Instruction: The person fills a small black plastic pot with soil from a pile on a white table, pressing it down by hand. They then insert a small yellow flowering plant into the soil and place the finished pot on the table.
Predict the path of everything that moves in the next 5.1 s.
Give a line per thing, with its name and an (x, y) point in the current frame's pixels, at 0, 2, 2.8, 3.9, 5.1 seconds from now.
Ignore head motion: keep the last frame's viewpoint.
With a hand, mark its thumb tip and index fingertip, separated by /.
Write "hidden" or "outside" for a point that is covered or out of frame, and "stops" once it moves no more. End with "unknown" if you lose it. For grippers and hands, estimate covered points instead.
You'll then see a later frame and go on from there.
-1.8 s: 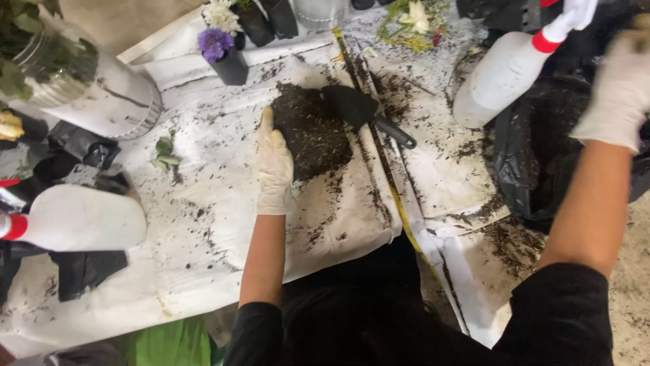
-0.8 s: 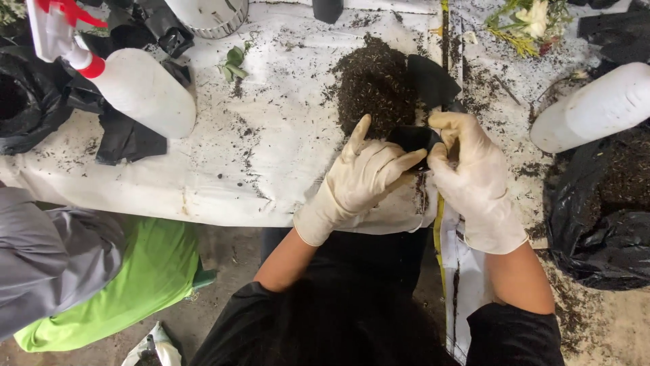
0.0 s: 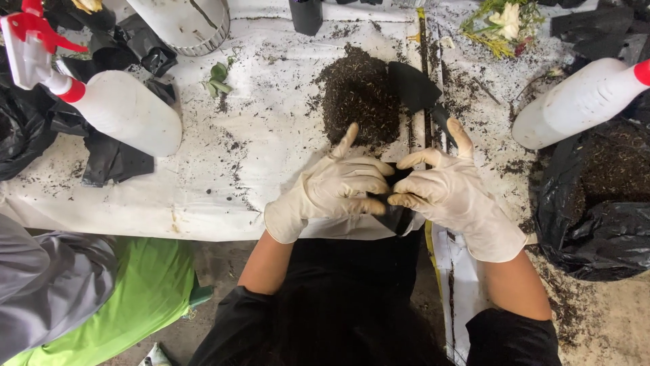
small black plastic pot: (398, 201) (380, 183) (375, 173) (341, 134) (342, 123)
left hand: (380, 210)/(390, 195) (374, 187)/(374, 177) (370, 181)/(372, 170) (355, 159)/(330, 98) (361, 140)/(320, 89)
right hand: (393, 201)/(396, 187) (428, 131)/(391, 155) (390, 170)/(381, 161) (364, 116)/(359, 83) (402, 53)/(386, 60)

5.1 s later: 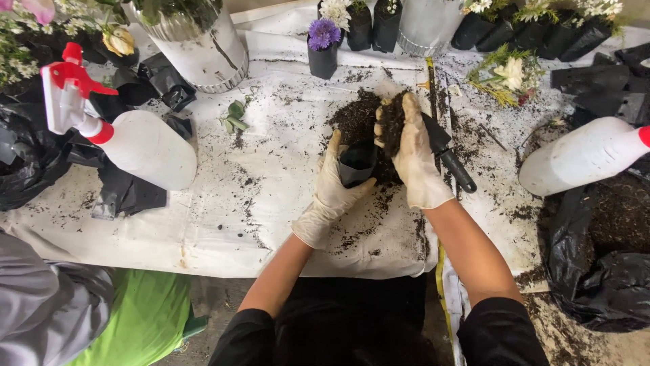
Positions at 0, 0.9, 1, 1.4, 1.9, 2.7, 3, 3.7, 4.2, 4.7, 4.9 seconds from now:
left hand: (375, 181)/(336, 131) (369, 168)/(335, 130) (370, 172)/(333, 130) (375, 181)/(338, 134) (365, 180)/(347, 181) (329, 163)/(328, 165) (332, 160)/(331, 163) (337, 158)/(329, 160) (338, 159)/(336, 154) (329, 161)/(330, 154) (329, 163)/(330, 152)
right hand: (418, 104)/(401, 108) (381, 149)/(382, 132) (378, 144)/(378, 127) (369, 159)/(367, 148) (361, 157)/(356, 148) (372, 159)/(365, 133) (366, 172)/(363, 150) (385, 138)/(393, 134) (372, 145)/(377, 134) stops

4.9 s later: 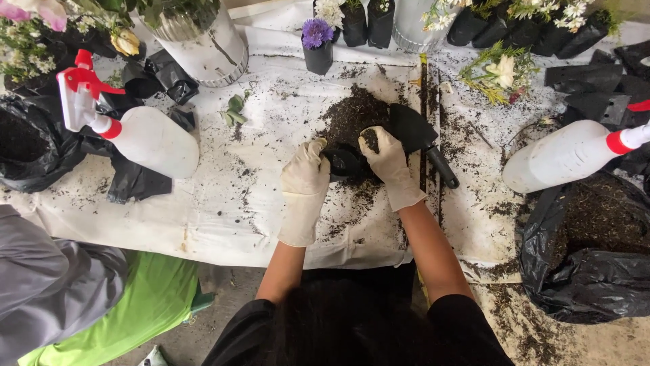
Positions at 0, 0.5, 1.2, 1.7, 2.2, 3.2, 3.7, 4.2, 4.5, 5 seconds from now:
small black plastic pot: (344, 163) (344, 161) (337, 160) (337, 160) (343, 160) (318, 146) (318, 153) (316, 158) (318, 164) (322, 162)
left hand: (320, 158)/(321, 149) (329, 151)/(327, 145) (327, 139)/(326, 135) (332, 145)/(331, 142) (336, 136)/(331, 148) (308, 128)/(309, 133) (303, 136)/(305, 144) (302, 141)/(294, 160) (302, 146)/(302, 146) (299, 149)/(299, 149)
right hand: (361, 138)/(364, 132) (365, 135)/(367, 135) (360, 129)/(371, 123) (345, 165)/(345, 142) (351, 155)/(357, 135) (293, 226)/(301, 209) (334, 190)/(324, 160) (335, 210)/(321, 192) (354, 159)/(328, 169) (360, 182)/(332, 177)

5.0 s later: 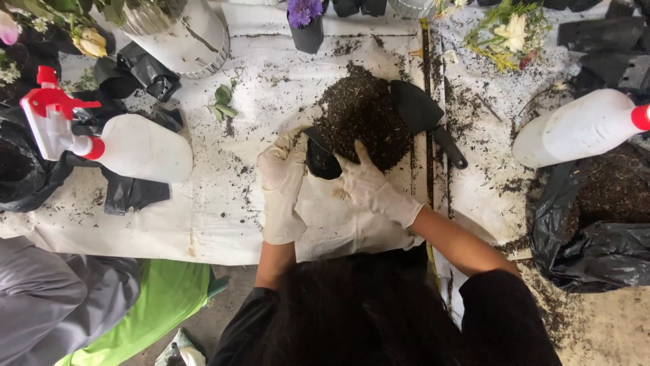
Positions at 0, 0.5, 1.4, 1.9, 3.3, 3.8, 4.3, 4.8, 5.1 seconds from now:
small black plastic pot: (322, 155) (329, 156) (336, 161) (338, 168) (338, 168) (341, 174) (349, 181) (353, 177) (348, 171)
left hand: (296, 144)/(296, 144) (305, 144)/(305, 149) (322, 144)/(319, 141) (322, 157)/(314, 146) (322, 154)/(315, 150) (338, 192)/(340, 176) (352, 202)/(345, 193) (352, 191)/(342, 191) (339, 185)/(332, 185)
right hand: (364, 174)/(335, 170) (332, 189)/(328, 158) (339, 167)/(347, 159) (352, 159)/(358, 160) (348, 175)/(362, 136) (353, 176)/(352, 149) (367, 195)/(352, 187) (365, 189)/(355, 189) (359, 179)/(350, 178)

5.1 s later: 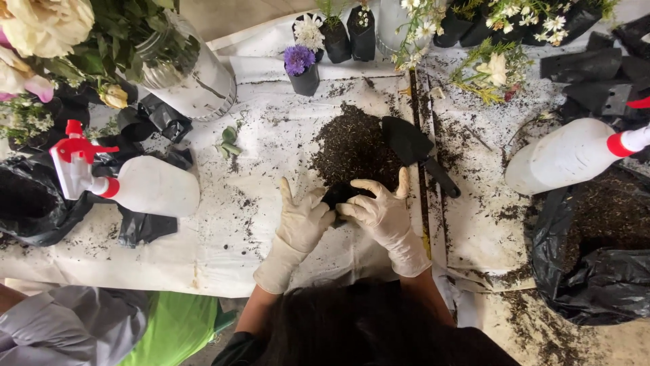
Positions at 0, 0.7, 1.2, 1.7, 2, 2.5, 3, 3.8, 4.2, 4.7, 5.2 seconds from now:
small black plastic pot: (342, 200) (338, 203) (330, 205) (338, 201) (340, 200) (350, 184) stops
left hand: (335, 214)/(328, 214) (341, 221)/(329, 215) (322, 198)/(305, 170) (356, 217)/(308, 176) (356, 213)/(311, 171) (363, 199)/(320, 157) stops
right hand: (352, 208)/(342, 207) (343, 218)/(351, 214) (337, 218)/(343, 216) (359, 178)/(343, 149) (338, 182)/(349, 167) (364, 139)/(363, 143) (368, 157)/(366, 156) (321, 161)/(317, 135) (333, 150)/(339, 140) (378, 125)/(375, 125) (372, 166)/(374, 156)

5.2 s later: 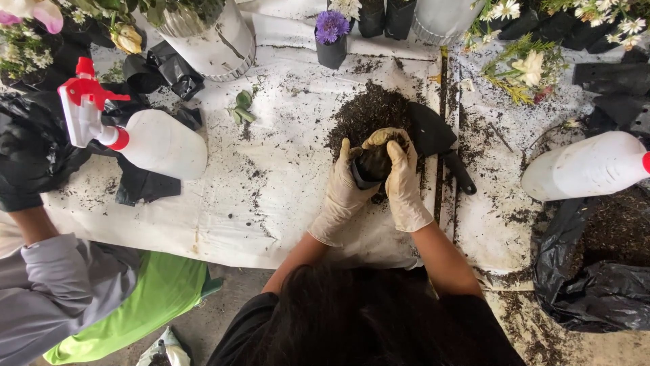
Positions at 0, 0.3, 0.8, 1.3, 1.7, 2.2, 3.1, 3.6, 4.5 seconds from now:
small black plastic pot: (369, 168) (368, 169) (369, 170) (368, 169) (368, 170) (365, 171) (364, 177) (365, 176) (365, 183)
left hand: (380, 184)/(344, 138) (380, 184)/(345, 136) (380, 184)/(343, 136) (380, 184)/(345, 135) (379, 185)/(344, 138) (376, 182)/(342, 137) (379, 189)/(345, 145) (369, 180)/(348, 147) (376, 199)/(350, 152)
right hand: (392, 154)/(394, 144) (384, 138)/(369, 130) (356, 150)/(357, 128) (374, 110)/(376, 119) (388, 131)/(376, 136) (376, 188)/(366, 159) (376, 192)/(369, 168) (353, 192)/(355, 166) (352, 201)/(357, 176)

